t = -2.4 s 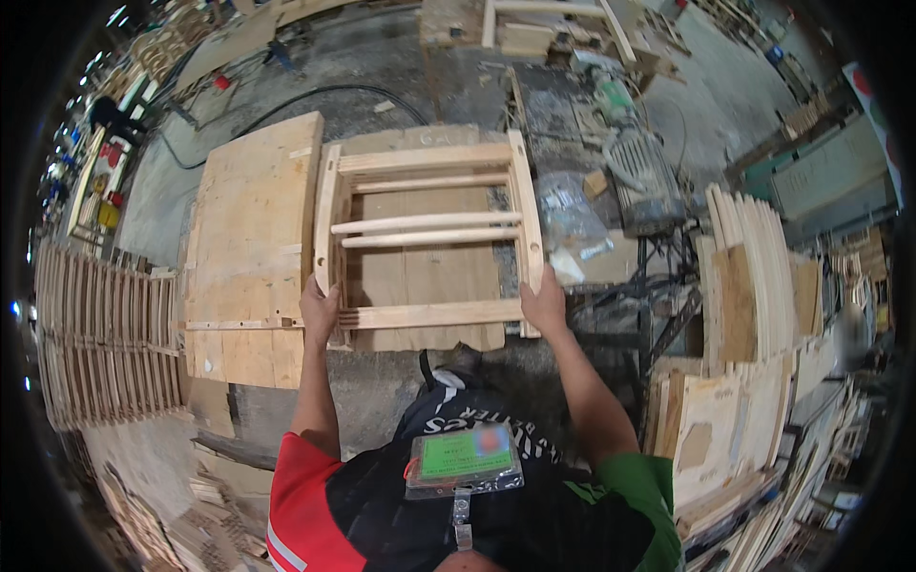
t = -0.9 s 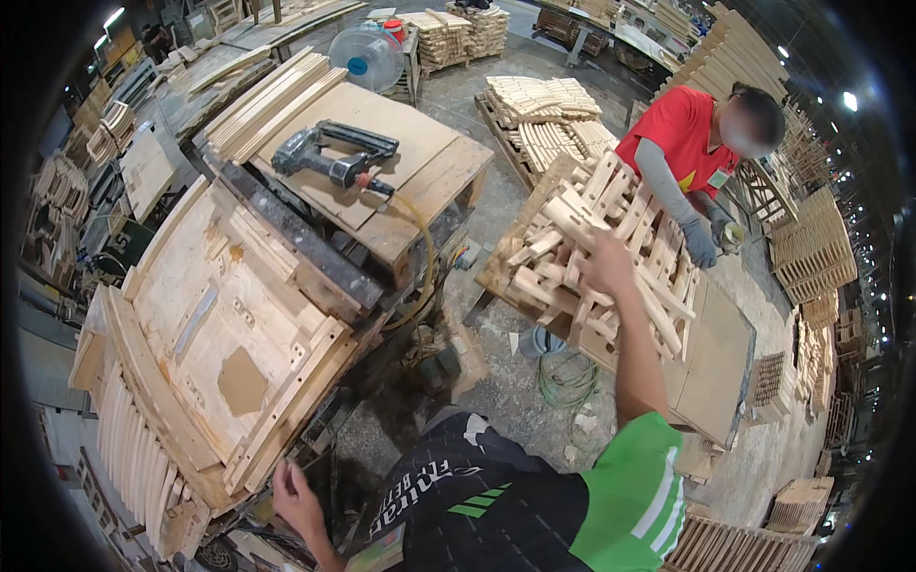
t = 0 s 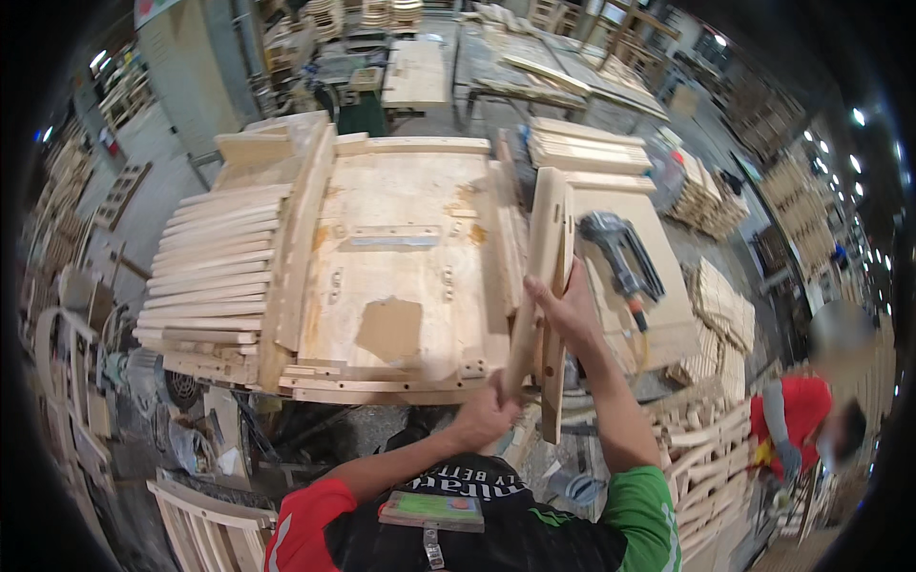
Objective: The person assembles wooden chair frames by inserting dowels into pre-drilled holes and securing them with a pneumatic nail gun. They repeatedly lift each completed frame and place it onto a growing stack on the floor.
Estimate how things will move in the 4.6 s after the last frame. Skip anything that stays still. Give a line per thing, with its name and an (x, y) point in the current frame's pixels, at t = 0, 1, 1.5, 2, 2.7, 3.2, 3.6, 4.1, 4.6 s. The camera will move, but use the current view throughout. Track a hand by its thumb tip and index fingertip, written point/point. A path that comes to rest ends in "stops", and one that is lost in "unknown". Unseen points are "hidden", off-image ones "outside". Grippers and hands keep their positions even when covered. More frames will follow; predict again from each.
curved wooden side rail: (532, 286) (316, 284) (308, 282) (309, 273) (313, 280) (312, 283) (312, 281) (314, 271) (311, 271)
curved wooden side rail: (558, 307) (501, 201) stops
round wooden dowel: hidden (236, 193) (236, 193) (244, 178) (396, 267) (405, 287) (401, 296) stops
flat curved wooden slat: hidden hidden hidden hidden hidden hidden (588, 170) (589, 158) (512, 113)
left hand: (520, 402)/(515, 376) (320, 364)/(302, 363) (318, 366)/(304, 360) (314, 359)/(301, 350) (310, 363)/(296, 359) (309, 363)/(295, 359) (306, 366)/(292, 359) (313, 356)/(299, 345) (428, 263)/(438, 268)
right hand: (535, 281)/(564, 257) (397, 267)/(402, 248) (311, 208)/(317, 201) (281, 181)/(290, 182) (423, 272)/(423, 264) (425, 290)/(423, 278) (421, 300)/(419, 287) (559, 170)/(560, 152) (523, 114)/(536, 90)

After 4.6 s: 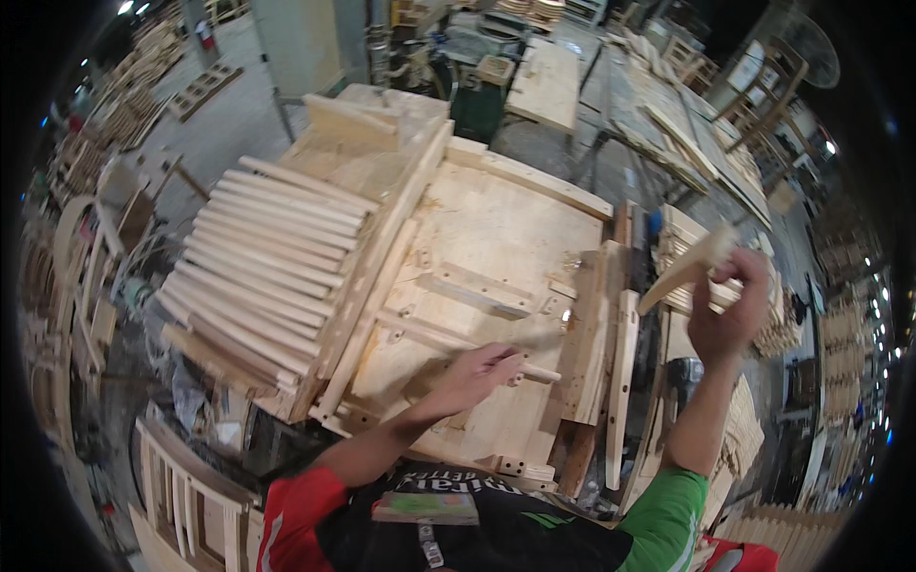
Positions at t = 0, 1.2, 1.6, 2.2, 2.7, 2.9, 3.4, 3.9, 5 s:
curved wooden side rail: (621, 386) (621, 386) (621, 386) (621, 386) (628, 373) (619, 396) (586, 370) (575, 369) (572, 363)
flat curved wooden slat: (690, 267) (505, 264) (496, 276) stops
left hand: (516, 361)/(521, 359) (482, 332)/(463, 336) (479, 332)/(456, 336) (474, 331)/(457, 334) (512, 369)/(503, 357) (511, 372)/(504, 357) (510, 371)/(502, 355) (509, 372)/(500, 358) (548, 312)/(551, 289)
right hand: (698, 270)/(726, 254) (516, 282)/(519, 253) (502, 293)/(511, 274) (555, 350)/(574, 325) (608, 445)/(622, 442) (594, 445)/(601, 439) (545, 431)/(562, 433) (537, 429)/(552, 430) (534, 435)/(552, 433)

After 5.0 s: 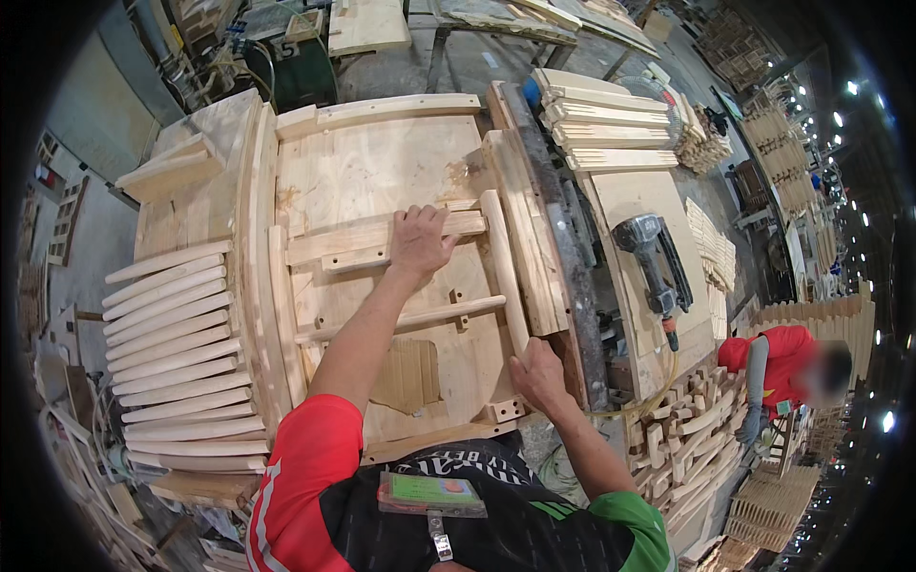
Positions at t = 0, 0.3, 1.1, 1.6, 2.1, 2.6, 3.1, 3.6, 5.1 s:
curved wooden side rail: (505, 283) (505, 283) (489, 300) stops
pneumatic nail gun: (653, 262) (653, 262) (653, 262) (649, 257) (643, 262) (509, 356) (509, 350) (420, 357) (622, 264)
left hand: (455, 236)/(446, 212) (456, 237)/(446, 210) (444, 256)/(422, 210) (414, 260)/(388, 215) (429, 255)/(390, 220) (459, 358)/(475, 357) (455, 346)/(472, 345) (385, 373)/(413, 370) (353, 403)/(321, 382)
right hand: (511, 361)/(528, 350) (511, 360)/(528, 348) (559, 349)/(572, 342) (648, 292)/(669, 268) (634, 272)/(652, 247) (505, 396)/(518, 360) (498, 380)/(516, 352) (462, 386)/(426, 355) (617, 278)/(640, 264)

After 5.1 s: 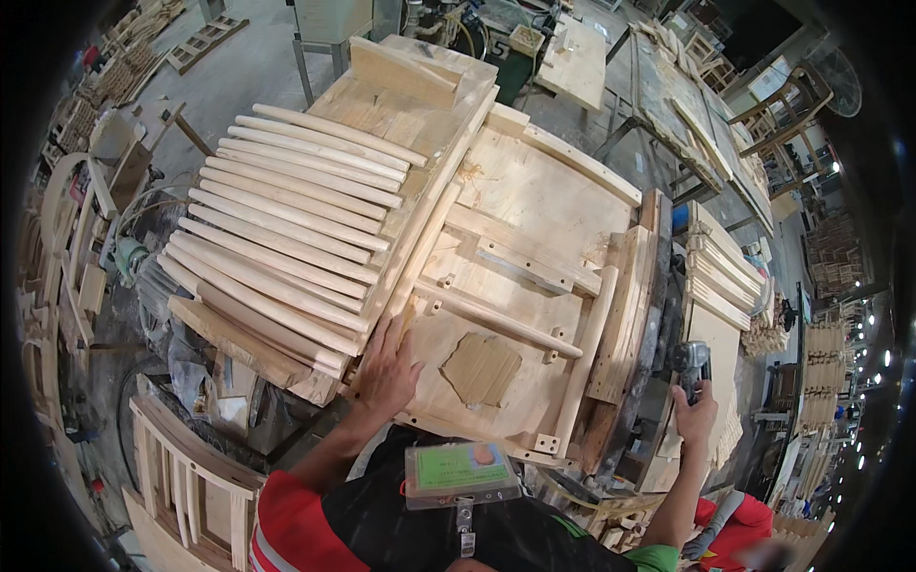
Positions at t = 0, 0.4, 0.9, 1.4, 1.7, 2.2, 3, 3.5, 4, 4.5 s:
assembled wooden chair frame: hidden hidden (519, 334) (456, 484) (203, 518) (187, 529) (197, 518) (191, 503) hidden hidden
left hand: (422, 365)/(409, 331) (405, 344)/(406, 318) (428, 325)/(431, 286) (306, 469)/(287, 417) (147, 545)/(152, 514) (185, 561)/(165, 547) (194, 546)/(181, 535) (170, 540)/(160, 544) (205, 466)/(186, 432) (515, 528)/(528, 510)
right hand: (675, 387)/(694, 387) (649, 386)/(662, 382) (608, 385)/(617, 368) (628, 453)/(654, 413) (452, 430)/(419, 378) (168, 449)/(150, 425) (188, 436)/(169, 411) (198, 454)/(190, 416) (505, 518)/(508, 506) (663, 536)/(674, 555)

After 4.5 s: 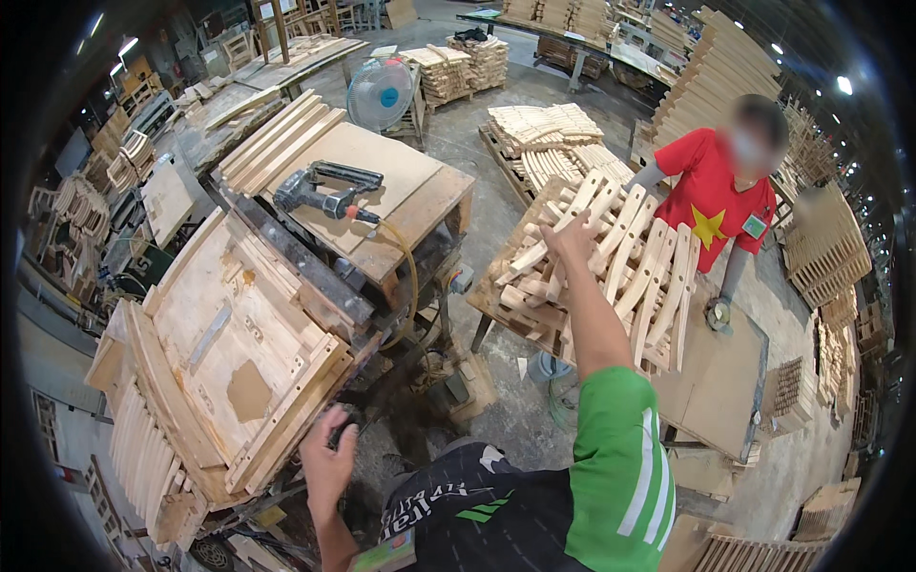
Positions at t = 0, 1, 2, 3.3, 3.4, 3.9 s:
curved wooden side rail: (558, 232) (229, 330) (204, 415) stops
curved wooden side rail: (584, 229) (258, 277) (264, 243) stops
round wooden dowel: hidden (118, 420) (118, 420) (135, 334) (158, 361) (225, 361)
left hand: (349, 432)/(335, 413) (261, 398)/(245, 387) (235, 464)/(229, 473) stops
right hand: (546, 230)/(593, 212) (274, 315)/(279, 260) (204, 375)/(199, 357) (161, 334)/(162, 338) (189, 341)/(186, 338) (238, 363)/(231, 357)

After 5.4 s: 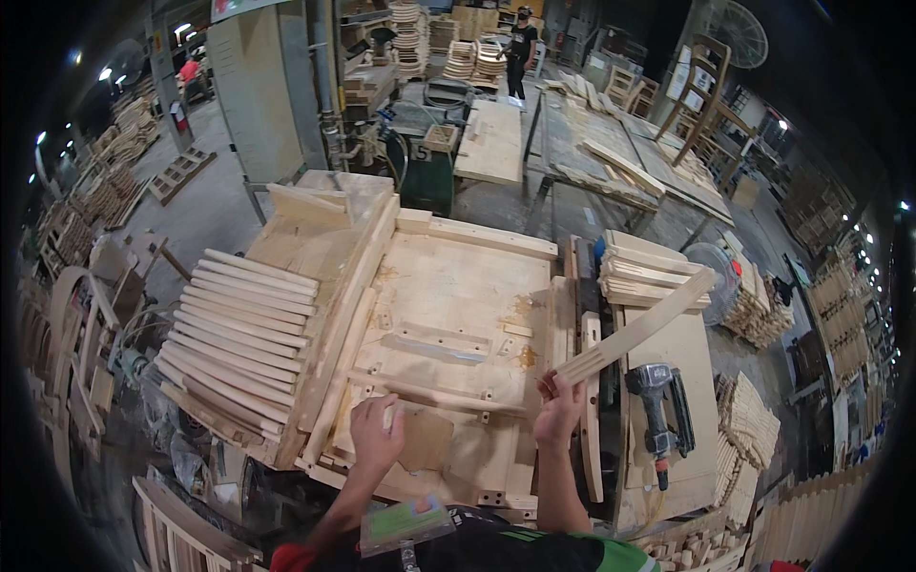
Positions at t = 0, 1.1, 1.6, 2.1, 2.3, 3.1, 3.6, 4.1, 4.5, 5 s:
curved wooden side rail: (590, 408) (590, 408) (590, 408) (590, 408) (590, 408) (590, 408) (588, 401) (547, 393) (535, 402) (534, 399)
flat curved wooden slat: (630, 332) (482, 292) (457, 303) (456, 318) (456, 321) stops
left hand: (398, 414)/(391, 401) (456, 389)/(441, 360) (402, 369)/(392, 348) (364, 368)/(361, 359) (362, 367)/(360, 359) (391, 374)/(382, 360) (472, 411)/(467, 399) stops
right hand: (564, 373)/(573, 358) (483, 289)/(466, 292) (473, 320)/(478, 291) (458, 332)/(456, 307) (455, 336)/(456, 311) (496, 367)/(510, 342) (572, 468)/(587, 456) (527, 470)/(544, 470) (517, 470)/(534, 472) (514, 472)/(532, 472)

